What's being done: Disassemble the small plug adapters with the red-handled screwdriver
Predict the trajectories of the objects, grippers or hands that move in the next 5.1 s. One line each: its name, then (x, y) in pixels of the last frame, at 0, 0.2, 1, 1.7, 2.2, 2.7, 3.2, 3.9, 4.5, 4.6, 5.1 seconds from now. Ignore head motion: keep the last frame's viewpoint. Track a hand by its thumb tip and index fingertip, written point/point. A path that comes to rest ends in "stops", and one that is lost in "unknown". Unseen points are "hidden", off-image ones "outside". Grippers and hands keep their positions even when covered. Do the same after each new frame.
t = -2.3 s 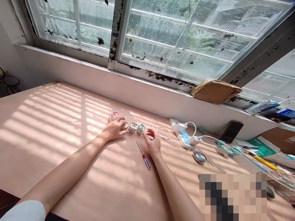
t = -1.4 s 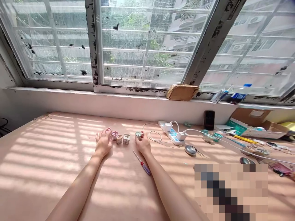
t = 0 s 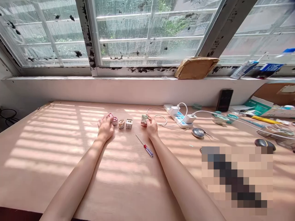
red-handled screwdriver: (145, 147) (145, 147) (145, 147) (145, 147) (145, 147) (145, 145) (152, 142) (151, 139) (161, 129) stops
pink adapter body: (114, 121) (114, 118) (115, 122) (115, 121) (114, 121) (115, 134) (133, 137) (141, 140) (144, 138) stops
clear plastic adapter shell: hidden hidden hidden hidden hidden (117, 139) (134, 141) (133, 141) stops
left hand: (111, 124)/(114, 118) (112, 123)/(113, 119) (116, 121)/(115, 122) (107, 120)/(107, 112) (116, 125)/(117, 120) (118, 136)/(114, 129) (136, 144)/(136, 134) (136, 145)/(136, 133) (135, 143)/(136, 137) (135, 143)/(137, 137) (132, 137)/(135, 131)
right hand: (147, 118)/(146, 114) (147, 118)/(145, 114) (142, 121)/(142, 120) (141, 124)/(145, 116) (145, 140)/(143, 136) (149, 148)/(148, 146) (146, 141)/(146, 139) (142, 143)/(142, 138) (145, 142)/(144, 135) stops

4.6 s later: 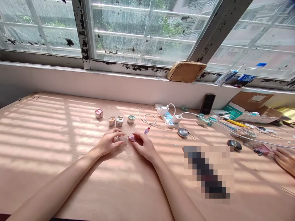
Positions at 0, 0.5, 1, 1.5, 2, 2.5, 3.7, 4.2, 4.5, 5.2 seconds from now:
pink adapter body: (132, 138) (133, 137) (133, 136) (136, 132) (138, 133) (142, 133) (115, 140) (118, 141) (120, 144) (121, 146)
clear plastic adapter shell: (121, 139) (120, 137) (120, 138) (112, 130) (108, 130) (115, 131) stops
small clear plastic piece: hidden (129, 143) (129, 143) (129, 143) (129, 143) (129, 143) (129, 142) (136, 137) (129, 141) (125, 145)
left hand: (123, 141)/(126, 135) (121, 135)/(125, 129) (123, 140)/(124, 134) (118, 132)/(115, 127) (106, 121)/(105, 116) (115, 131)/(116, 124) (113, 142)/(118, 139) (116, 144)/(120, 134) (121, 150)/(121, 140) (122, 153)/(122, 141)
right hand: (133, 141)/(132, 135) (134, 141)/(133, 134) (134, 140)/(133, 133) (137, 137)/(136, 130) (137, 137)/(137, 132) (139, 134)/(139, 129) (132, 144)/(130, 138) (138, 137)/(132, 133) (130, 145)/(131, 143) (126, 149)/(125, 147)

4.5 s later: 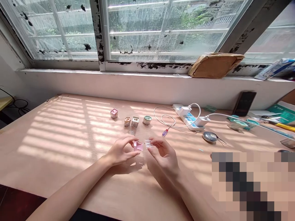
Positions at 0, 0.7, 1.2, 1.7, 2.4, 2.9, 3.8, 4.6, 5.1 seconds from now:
pink adapter body: (138, 146) (139, 148) (138, 148) (141, 158) (140, 152) (140, 151) (130, 134) (132, 139) (136, 143)
left hand: (139, 152)/(139, 142) (140, 155)/(140, 143) (139, 153)/(139, 141) (141, 157)/(140, 152) (139, 153)/(130, 152) (138, 151)/(135, 147) (132, 136)/(128, 131) (134, 141)/(131, 135) (137, 147)/(135, 139)
right hand: (149, 147)/(150, 145) (145, 151)/(143, 150) (144, 152)/(144, 152) (140, 171)/(136, 151) (140, 159)/(139, 143) (144, 154)/(139, 150) (145, 147)/(141, 144) (147, 173)/(141, 168) outside/(152, 218)

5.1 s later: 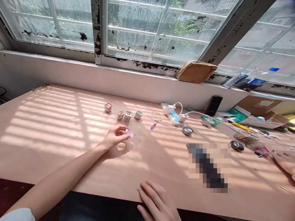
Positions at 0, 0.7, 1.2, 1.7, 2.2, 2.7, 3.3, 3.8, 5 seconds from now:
red-handled screwdriver: (155, 125) (155, 125) (155, 125) (155, 125) (155, 125) (155, 125) (155, 125) (155, 125) (162, 143)
pink adapter body: (129, 133) (132, 137) (133, 138) (132, 136) (133, 137) (133, 137) (133, 138) (128, 131) (128, 133)
left hand: (131, 136)/(129, 130) (134, 141)/(131, 133) (133, 142)/(132, 135) (133, 140)/(131, 133) (131, 141)/(131, 135) (131, 142)/(132, 136) (132, 143)/(134, 136) (129, 135)/(127, 128) (129, 136)/(129, 128)
right hand: (145, 199)/(140, 192) (151, 152)/(145, 153) (140, 140)/(135, 142) (138, 143)/(133, 138) (139, 137)/(139, 144) (137, 137)/(138, 144) (135, 138)/(138, 144) (146, 132)/(145, 137) (161, 151)/(158, 151)

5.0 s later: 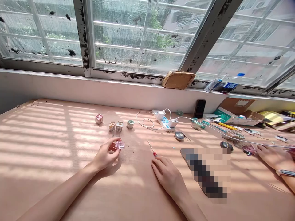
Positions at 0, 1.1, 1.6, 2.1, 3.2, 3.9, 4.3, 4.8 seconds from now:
red-handled screwdriver: (154, 153) (151, 168) stops
pink adapter body: (119, 145) (133, 144) (134, 145) (134, 145) (134, 146) (134, 146) (133, 146) (122, 142)
left hand: (120, 149)/(120, 140) (135, 148)/(134, 142) (137, 149)/(135, 143) (137, 149)/(135, 143) (137, 149)/(135, 144) (137, 150)/(135, 145) (136, 149)/(134, 144) (124, 146)/(124, 139)
right hand: (155, 162)/(152, 162) (155, 170)/(148, 168) (154, 169)/(147, 168) (153, 169)/(146, 168) (152, 168)/(147, 168) (152, 167)/(146, 166) (152, 167)/(146, 165) (153, 167)/(149, 168)

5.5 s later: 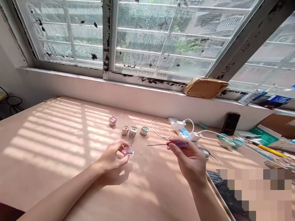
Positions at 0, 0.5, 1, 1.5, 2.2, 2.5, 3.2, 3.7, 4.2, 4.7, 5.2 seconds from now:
red-handled screwdriver: (168, 144) (152, 159) (151, 159) (150, 159) (146, 160) (147, 159) (146, 159) (145, 159) stops
pink adapter body: (128, 150) (128, 154) (129, 156) (130, 157) (128, 157) (127, 156) (125, 155) stops
left hand: (126, 155)/(129, 150) (127, 159)/(128, 154) (129, 161)/(129, 157) (130, 162)/(129, 158) (127, 161)/(128, 157) (125, 160)/(129, 156) (122, 156)/(127, 153) stops
right hand: (170, 144)/(170, 142) (156, 160)/(154, 158) (153, 158)/(151, 157) (152, 157)/(151, 158) (149, 161)/(147, 162) (149, 157)/(150, 161) (147, 158)/(149, 163) (147, 160)/(147, 162) (146, 158)/(146, 164) (145, 158)/(146, 162) (145, 159)/(145, 161)

